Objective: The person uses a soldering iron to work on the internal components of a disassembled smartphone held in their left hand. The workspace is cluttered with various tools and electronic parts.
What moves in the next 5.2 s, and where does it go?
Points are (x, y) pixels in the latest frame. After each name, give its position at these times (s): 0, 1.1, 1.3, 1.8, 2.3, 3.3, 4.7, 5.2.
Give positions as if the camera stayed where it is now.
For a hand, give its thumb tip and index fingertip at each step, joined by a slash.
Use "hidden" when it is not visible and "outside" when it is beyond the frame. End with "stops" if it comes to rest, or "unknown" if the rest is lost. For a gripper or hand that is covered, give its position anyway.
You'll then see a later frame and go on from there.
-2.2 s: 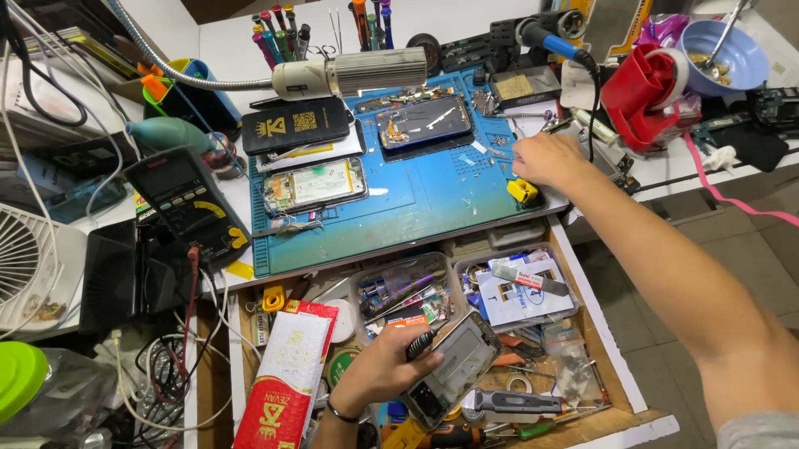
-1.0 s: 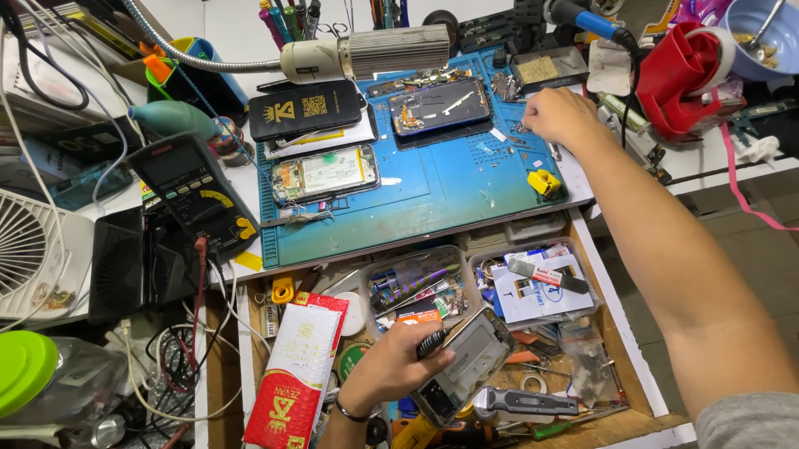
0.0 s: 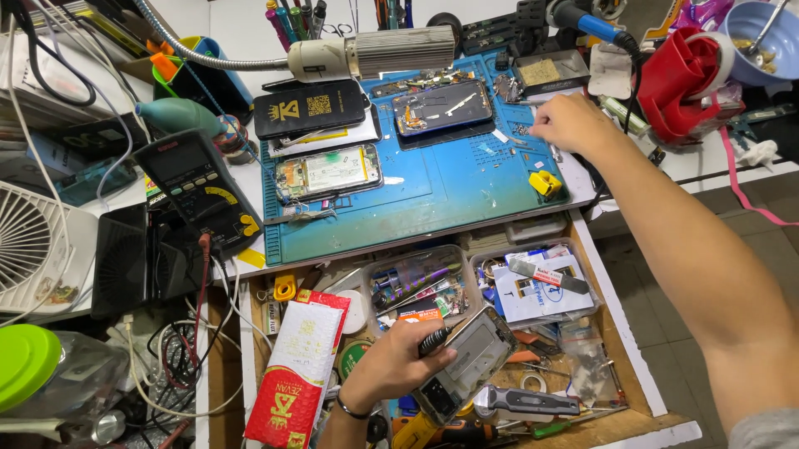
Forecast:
silver smartphone housing: (463, 367) (465, 367) (464, 367) (465, 367) (457, 323) (446, 254) (442, 247) (451, 246)
black precision screwdriver: (434, 339) (436, 342) (435, 342) (436, 342) (413, 314) (351, 287) (329, 286) (334, 285)
dark gray utility knife: (529, 403) (529, 404) (529, 403) (529, 403) (523, 332) (500, 234) (502, 245) (517, 249)
left hand: (457, 353)/(434, 359) (460, 356)/(445, 363) (460, 356)/(440, 364) (461, 354)/(447, 361) (439, 322)/(418, 337) (347, 288)/(367, 290) (327, 295)/(326, 272) (330, 297)/(329, 273)
right hand: (529, 131)/(543, 143) (543, 152)/(540, 154) (544, 161)/(539, 163) (544, 133)/(560, 146) (559, 171)/(554, 171) (444, 258)/(455, 225) (442, 253)/(443, 232) (452, 265)/(460, 232)

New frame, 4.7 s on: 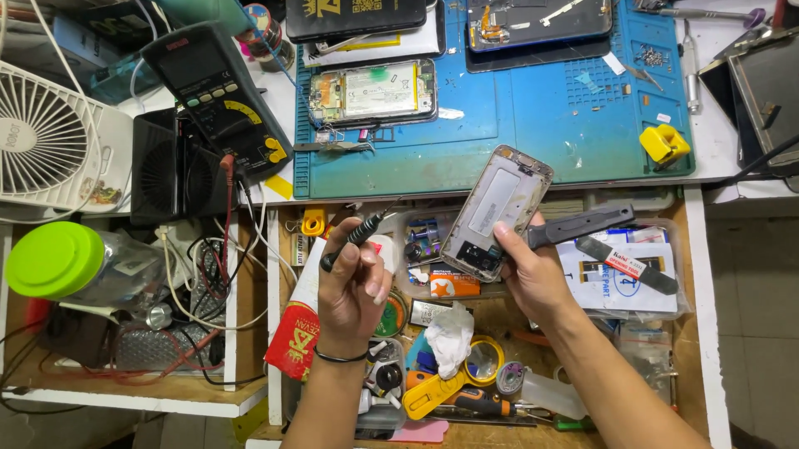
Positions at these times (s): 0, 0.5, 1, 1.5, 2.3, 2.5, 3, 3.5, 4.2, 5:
silver smartphone housing: (497, 213) (510, 212) (504, 217) (501, 222) (518, 203) (506, 202) (495, 199) (474, 216) (479, 210) (478, 209)
black precision screwdriver: (355, 239) (360, 239) (363, 238) (365, 240) (370, 225) (391, 227) (451, 210) hidden hidden hidden
dark gray utility knife: (578, 226) (597, 233) (589, 257) (591, 267) (592, 222) (569, 221) (544, 225) (531, 212) (540, 204) (540, 202)
left hand: (351, 250)/(353, 223) (354, 252)/(357, 225) (356, 254)/(357, 227) (357, 256)/(360, 228) (354, 243)/(360, 211) (381, 251)/(389, 209) (444, 219)/(450, 209) (454, 193)/(463, 190) (417, 181)/(435, 179) (420, 201)/(435, 199)
right hand: (495, 222)/(503, 193) (506, 237)/(525, 195) (489, 253)/(513, 198) (492, 262)/(520, 206) (515, 222)/(544, 185) (501, 220)/(534, 191) (488, 219)/(512, 204) (456, 218)/(451, 234) (477, 234)/(484, 219) (477, 234)/(481, 222)

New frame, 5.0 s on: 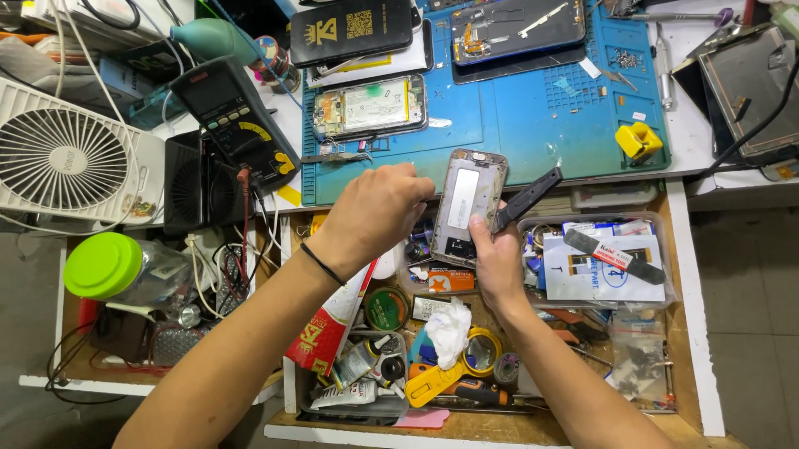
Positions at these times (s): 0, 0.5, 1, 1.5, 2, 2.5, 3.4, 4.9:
dark gray utility knife: (526, 200) (525, 199) (522, 203) (521, 208) (523, 209) (523, 209) (515, 211) (513, 226)
left hand: (412, 203)/(425, 200) (415, 193)/(431, 202) (428, 178)/(445, 189) (415, 191)/(444, 183) (415, 190)/(439, 190) (416, 191)/(432, 196) (430, 170)/(440, 182) (427, 176)/(445, 182)
right hand: (467, 231)/(473, 221) (470, 230)/(473, 229) (471, 231)/(473, 239) (470, 229)/(464, 264) (468, 226)/(463, 256) (454, 213)/(471, 229) (450, 230)/(469, 238) (459, 222)/(450, 235)

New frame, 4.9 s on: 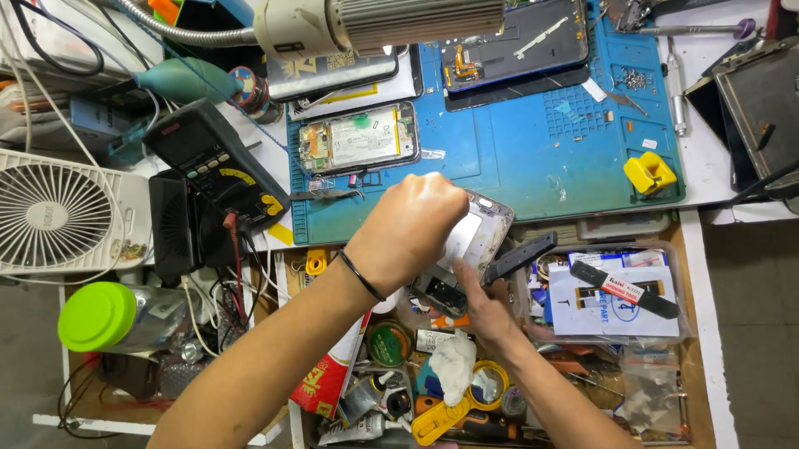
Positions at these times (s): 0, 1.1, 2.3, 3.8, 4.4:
left hand: (424, 215)/(444, 222) (421, 215)/(432, 220) (459, 254)/(447, 259) (433, 226)/(453, 227) (442, 232)/(450, 240)
right hand: (460, 259)/(452, 263) (454, 262)/(454, 257) (438, 265)/(452, 285) (444, 251)/(463, 258) (441, 253)/(451, 264)

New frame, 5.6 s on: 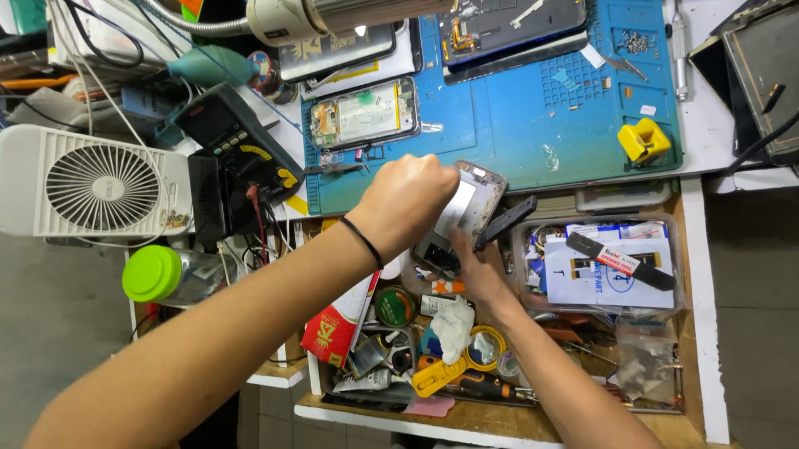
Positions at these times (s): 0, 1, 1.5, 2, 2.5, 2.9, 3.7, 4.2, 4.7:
dark gray utility knife: (506, 222) (507, 239) (503, 219) (506, 217) (507, 222) (511, 224) (506, 221) stops
left hand: (423, 187)/(436, 192) (421, 189)/(434, 196) (413, 184)/(418, 181) (435, 180)/(444, 195) (441, 175)/(447, 190) (437, 175)/(444, 185) (423, 182)/(436, 178) (429, 180)/(442, 187) (432, 173)/(444, 190)
right hand: (437, 228)/(461, 238) (431, 236)/(444, 245) (439, 230)/(460, 237) (423, 214)/(472, 229) (410, 212)/(463, 229) (419, 221)/(460, 241) (409, 224)/(471, 237) (409, 228)/(470, 239) (441, 236)/(480, 241)

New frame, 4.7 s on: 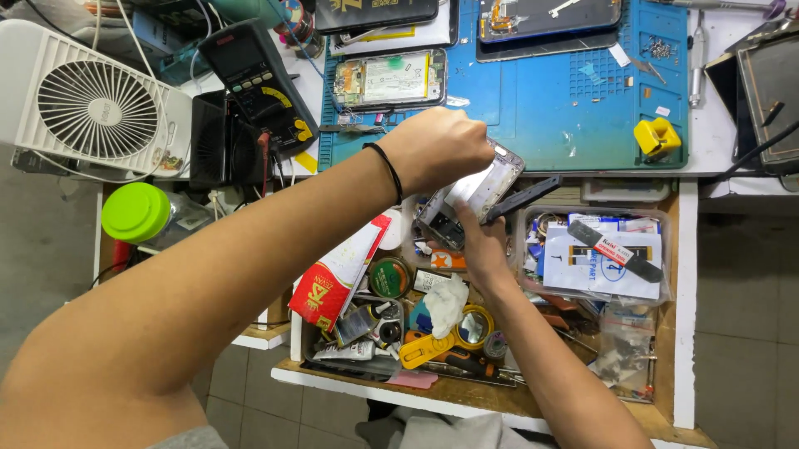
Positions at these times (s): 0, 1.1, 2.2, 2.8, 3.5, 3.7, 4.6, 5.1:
left hand: (457, 144)/(467, 161) (440, 152)/(451, 155) (467, 147)/(466, 142) (459, 157)/(459, 138) (458, 157)/(469, 165) (461, 163)/(470, 177) (455, 156)/(466, 162) (455, 152)/(468, 156)
right hand: (458, 206)/(487, 222) (447, 192)/(461, 214) (456, 207)/(465, 212) (462, 214)/(468, 220) (455, 216)/(482, 234) (451, 207)/(473, 229) (448, 211)/(461, 215) (441, 193)/(465, 226)

